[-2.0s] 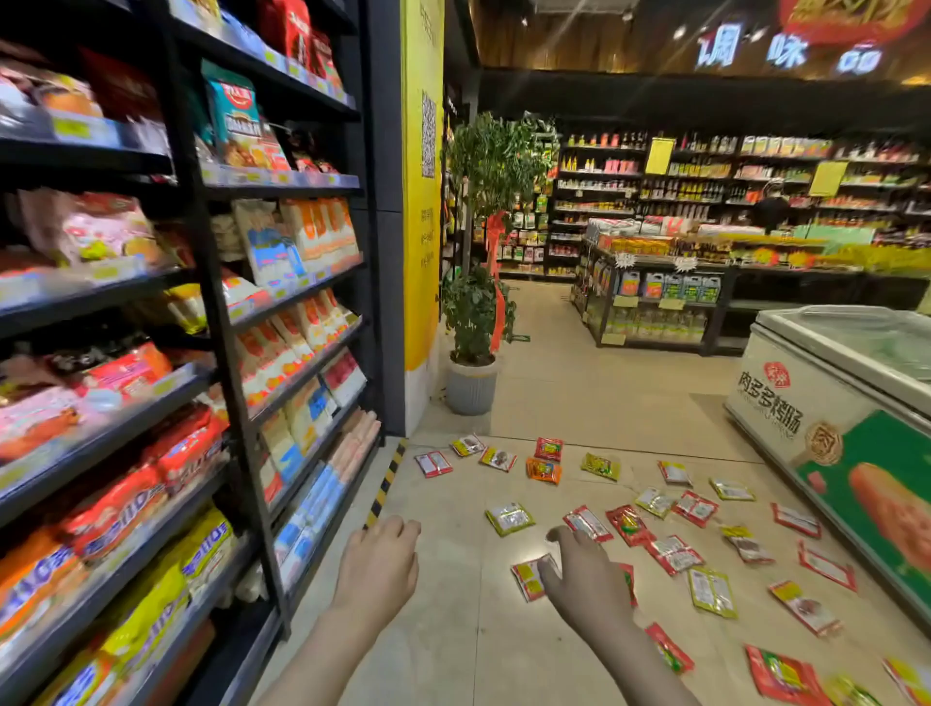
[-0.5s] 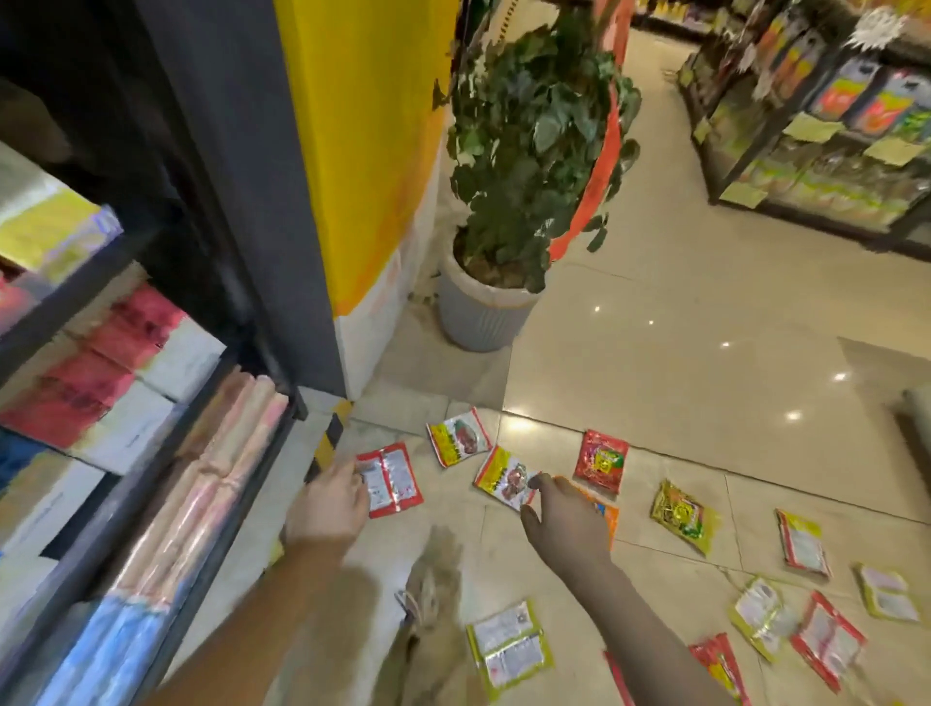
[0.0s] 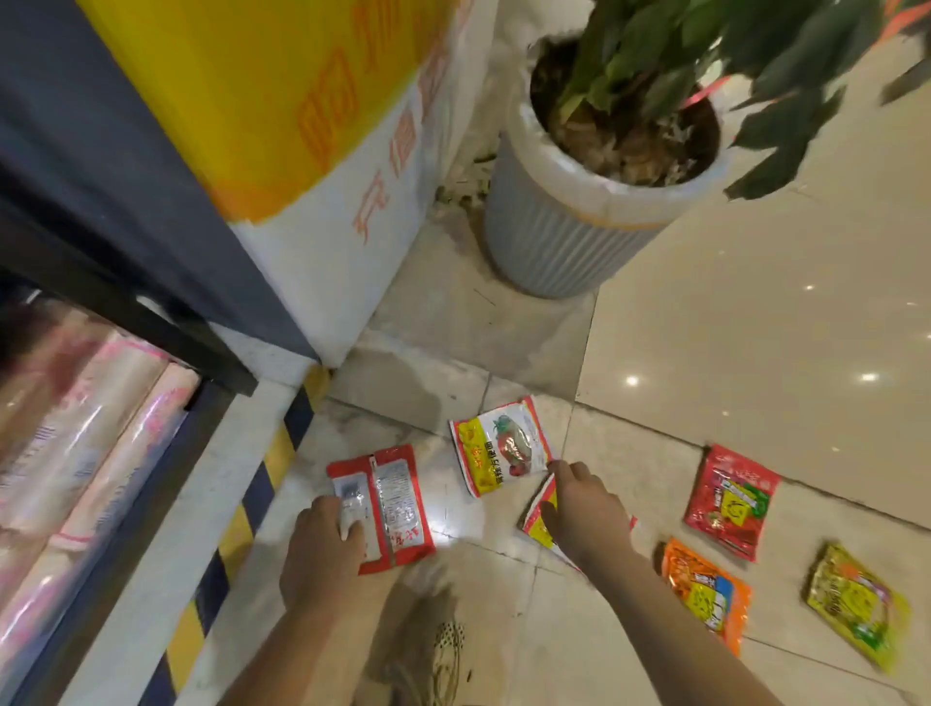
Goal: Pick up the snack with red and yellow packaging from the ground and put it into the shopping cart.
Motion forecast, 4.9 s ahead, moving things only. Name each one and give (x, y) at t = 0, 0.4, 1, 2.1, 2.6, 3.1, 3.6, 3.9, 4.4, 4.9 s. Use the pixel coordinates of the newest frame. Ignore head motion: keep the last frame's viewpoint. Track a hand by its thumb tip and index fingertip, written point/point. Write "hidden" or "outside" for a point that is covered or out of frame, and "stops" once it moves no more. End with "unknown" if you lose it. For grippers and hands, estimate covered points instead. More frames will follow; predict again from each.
red-edged white noodle packet: (381, 508) (382, 508) (376, 507) outside hidden hidden hidden hidden hidden hidden
yellow, white and red noodle packet: (500, 444) (495, 445) (491, 471) outside hidden hidden hidden hidden hidden hidden
left hand: (355, 518)/(339, 510) (378, 510)/(335, 498) (378, 502)/(375, 492) unknown
right hand: (549, 496)/(553, 460) (494, 453)/(495, 413) (476, 456)/(506, 453) unknown

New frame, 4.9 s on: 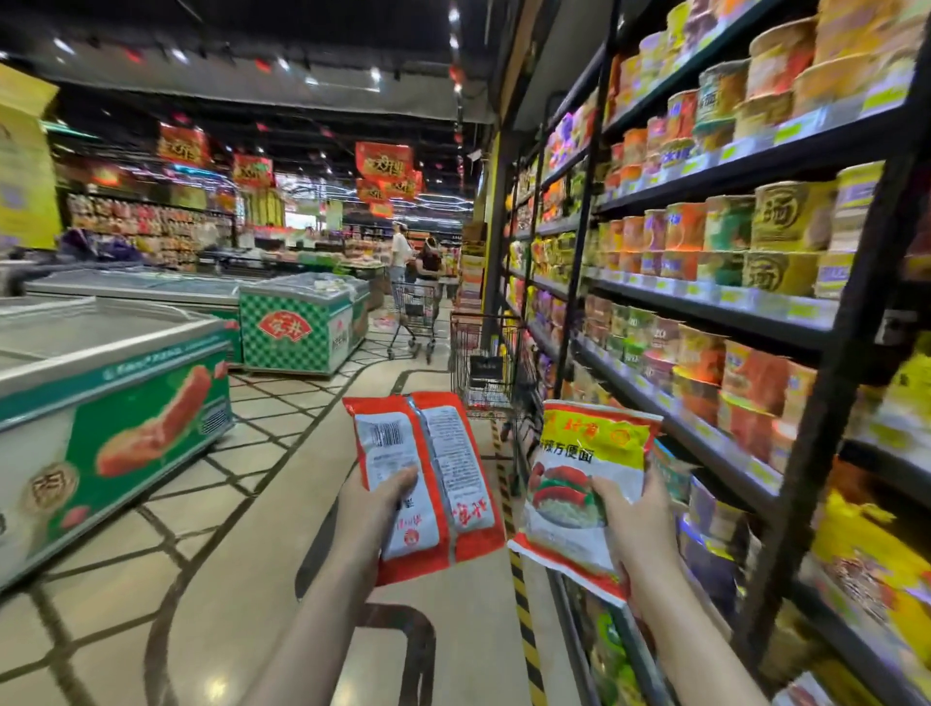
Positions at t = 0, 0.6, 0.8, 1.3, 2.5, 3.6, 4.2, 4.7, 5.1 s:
red-edged white noodle packet: (425, 485) (474, 362) (481, 343) (477, 332) (474, 357) (466, 388) (466, 381) stops
yellow, white and red noodle packet: (585, 493) (548, 368) (542, 344) (523, 335) (500, 361) (489, 394) (489, 385) stops
left hand: (412, 471)/(415, 460) (467, 359)/(460, 351) (474, 340)/(464, 336) (473, 329)/(465, 327) (474, 355)/(468, 357) (461, 385)/(457, 387) (468, 371)/(464, 372) (484, 346)/(484, 343) (497, 343)/(503, 337)
right hand: (589, 469)/(619, 445) (555, 363)/(561, 358) (547, 342)/(551, 337) (527, 333)/(529, 332) (500, 359)/(505, 361) (494, 389)/(500, 391) (500, 375)/(504, 376) (510, 343)/(512, 342) (516, 350)/(523, 345)

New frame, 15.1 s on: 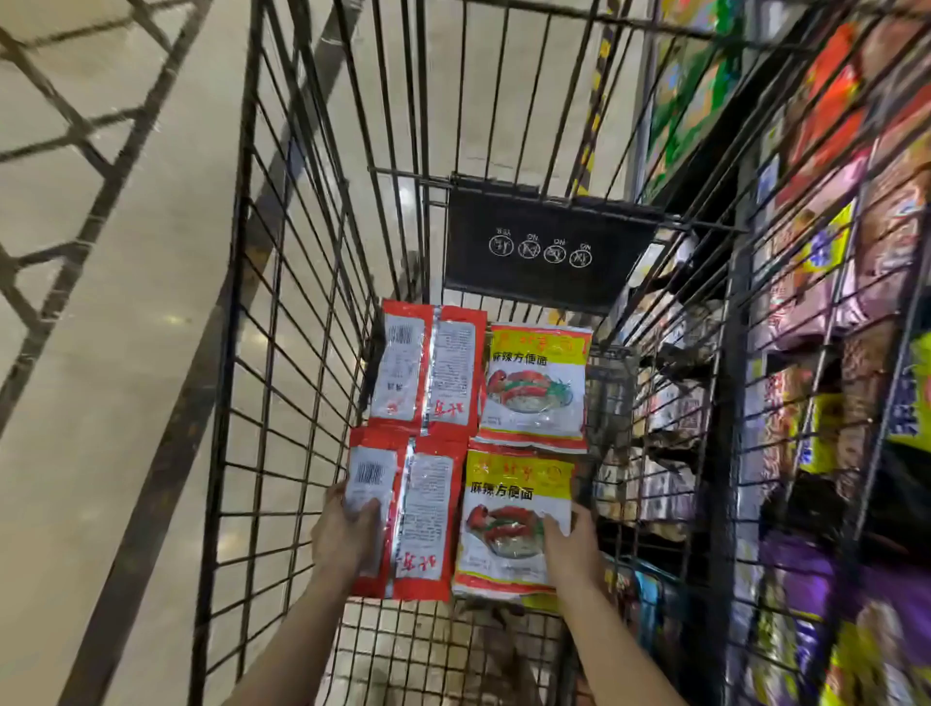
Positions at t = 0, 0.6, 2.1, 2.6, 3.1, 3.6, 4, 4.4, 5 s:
left hand: (384, 496)/(361, 491) (392, 476)/(380, 464) unknown
right hand: (547, 511)/(563, 500) (568, 513)/(580, 494) unknown

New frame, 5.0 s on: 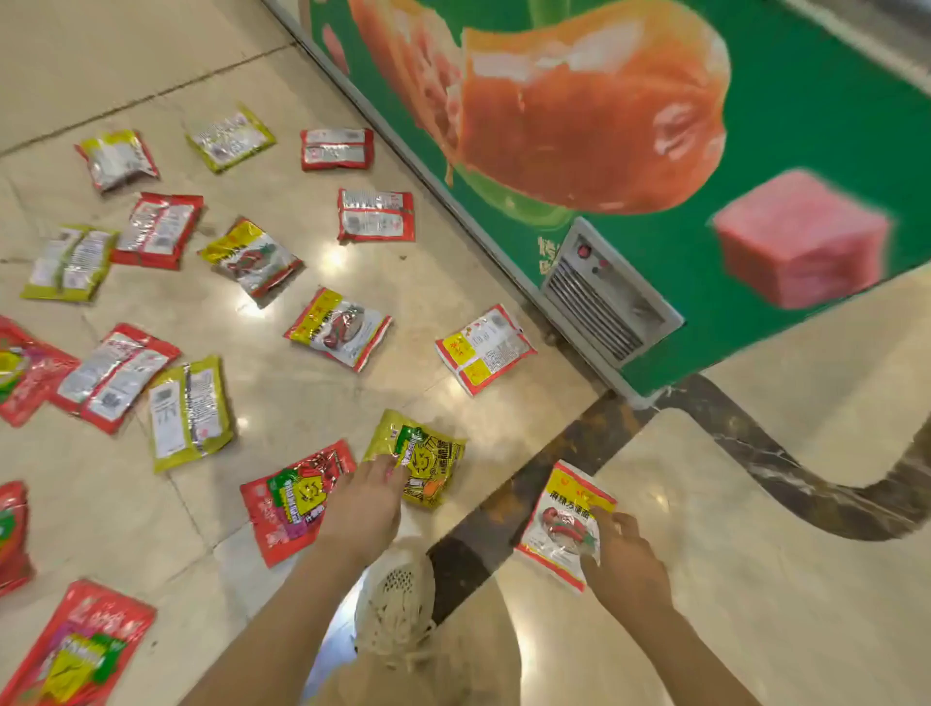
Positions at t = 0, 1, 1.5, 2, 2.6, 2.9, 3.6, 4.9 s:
yellow-green cartoon snack packet: (415, 456) (434, 451) (434, 449) (438, 429) hidden hidden hidden hidden
yellow, white and red noodle packet: (567, 524) (518, 464) (516, 459) (529, 430) hidden hidden hidden hidden
left hand: (380, 539)/(394, 495) (438, 440)/(410, 413) (442, 439)/(424, 427) (422, 405)/(422, 400) unknown
right hand: (585, 549)/(590, 502) (523, 449)/(562, 438) (507, 451)/(517, 448) (527, 420)/(537, 412) unknown

